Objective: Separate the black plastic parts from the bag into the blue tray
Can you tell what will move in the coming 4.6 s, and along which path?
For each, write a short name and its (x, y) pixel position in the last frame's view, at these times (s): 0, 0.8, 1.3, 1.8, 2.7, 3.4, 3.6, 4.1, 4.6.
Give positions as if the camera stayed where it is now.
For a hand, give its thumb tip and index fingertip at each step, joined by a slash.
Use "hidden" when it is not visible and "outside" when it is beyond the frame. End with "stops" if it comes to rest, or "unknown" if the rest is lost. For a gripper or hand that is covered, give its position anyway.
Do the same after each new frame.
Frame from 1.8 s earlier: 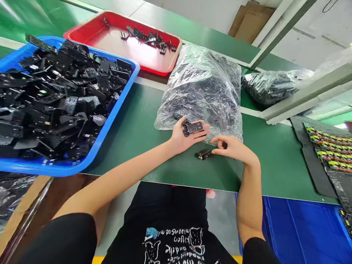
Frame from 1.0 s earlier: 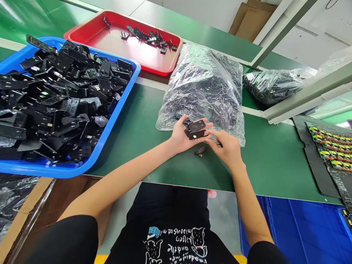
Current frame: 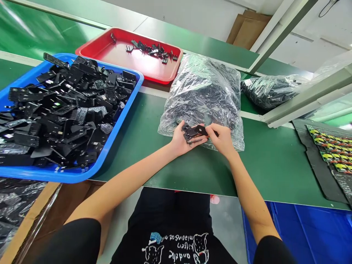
first handful of black plastic parts: (194, 133) (191, 130) (191, 131) (193, 132) (195, 133) (188, 130) (188, 131) (187, 130) (184, 124)
left hand: (185, 122)/(203, 125) (184, 119)/(201, 121) (185, 121)/(200, 123) (188, 122)/(198, 125) (192, 122)/(202, 128) (183, 119)/(198, 122) (183, 120)/(197, 122) (180, 120)/(196, 121) (176, 113)/(192, 113)
right hand: (206, 129)/(204, 136) (197, 136)/(198, 126) (200, 131)/(199, 125) (202, 127)/(200, 127) (202, 126)/(200, 129) (212, 120)/(209, 126) (198, 132)/(200, 131) (203, 131)/(198, 129) (195, 163)/(200, 132)

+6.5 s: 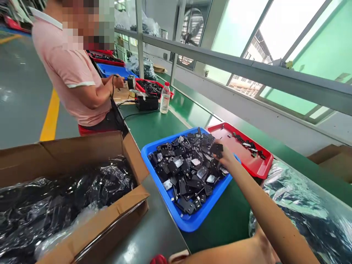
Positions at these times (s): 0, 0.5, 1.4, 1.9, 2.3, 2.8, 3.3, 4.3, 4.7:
right hand: (213, 138)/(215, 143) (216, 133)/(209, 136) outside outside outside outside outside outside outside

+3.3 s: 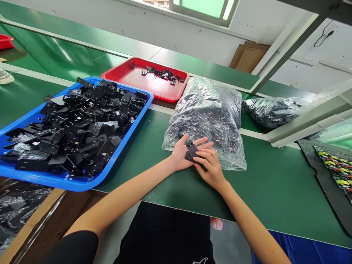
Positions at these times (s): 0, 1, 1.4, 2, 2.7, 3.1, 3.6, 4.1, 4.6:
few flat black plastic plates: (191, 153) (191, 152) (191, 153) (196, 152) (197, 153) (194, 156) (188, 145) (151, 135) hidden
left hand: (190, 134)/(208, 139) (190, 137)/(207, 141) (190, 137)/(207, 141) (193, 143)/(207, 140) (194, 140)/(207, 143) (192, 138)/(210, 143) (180, 127)/(199, 128) (148, 119)/(162, 125) (150, 130)/(150, 122)
right hand: (197, 163)/(193, 160) (198, 160)/(195, 158) (198, 160)/(195, 158) (203, 156)/(202, 153) (203, 158)/(202, 155) (192, 166)/(189, 162) (207, 160)/(210, 149) (202, 164)/(203, 153) (207, 156)/(214, 143)

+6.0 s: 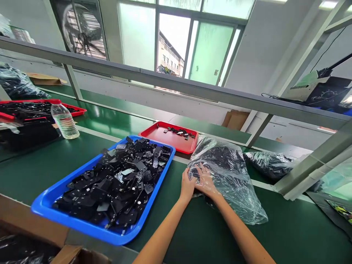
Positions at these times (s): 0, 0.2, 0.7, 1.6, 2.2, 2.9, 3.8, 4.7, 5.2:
large handful of black plastic parts: hidden hidden hidden (229, 183) (232, 181) (236, 178) (211, 182) (202, 175) (206, 178)
left hand: (193, 179)/(189, 168) (193, 177)/(192, 169) (194, 177)/(195, 170) (207, 180)/(203, 169) (216, 194)/(221, 185) (211, 182)/(212, 183) (204, 173)/(216, 173) (196, 169)/(205, 166) (201, 170)/(211, 168)
right hand: (194, 180)/(195, 166) (194, 182)/(193, 171) (196, 179)/(197, 169) (226, 163)/(217, 168) unknown

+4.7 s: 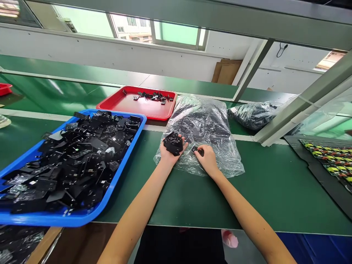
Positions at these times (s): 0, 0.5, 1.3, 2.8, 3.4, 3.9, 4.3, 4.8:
large handful of black plastic parts: (173, 144) (179, 146) (181, 149) (185, 152) stops
left hand: (167, 139)/(176, 134) (172, 138)/(182, 135) (176, 139)/(186, 137) (180, 141)/(190, 141) stops
right hand: (195, 151)/(197, 151) (206, 144)/(203, 146) (206, 144)/(207, 145) (194, 153)/(194, 155) stops

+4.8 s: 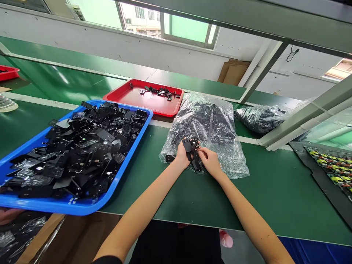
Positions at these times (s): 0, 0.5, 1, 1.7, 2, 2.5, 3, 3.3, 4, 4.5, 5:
left hand: (187, 138)/(197, 139) (187, 138)/(196, 139) (187, 138)/(196, 139) (182, 137)/(196, 134) (181, 137)/(195, 134) (190, 139)/(200, 140) (186, 138)/(199, 137) (186, 139)/(194, 141) (178, 140)/(192, 138) (182, 138)/(195, 136) (187, 137)/(199, 138)
right hand: (200, 152)/(197, 154) (200, 152)/(197, 154) (200, 151)/(197, 153) (196, 154)/(199, 148) (206, 146)/(205, 148) (210, 143)/(209, 147) (211, 142)/(207, 143) (204, 148)/(205, 147) (178, 97)/(175, 104) (210, 147)/(211, 139) (209, 149)/(210, 139)

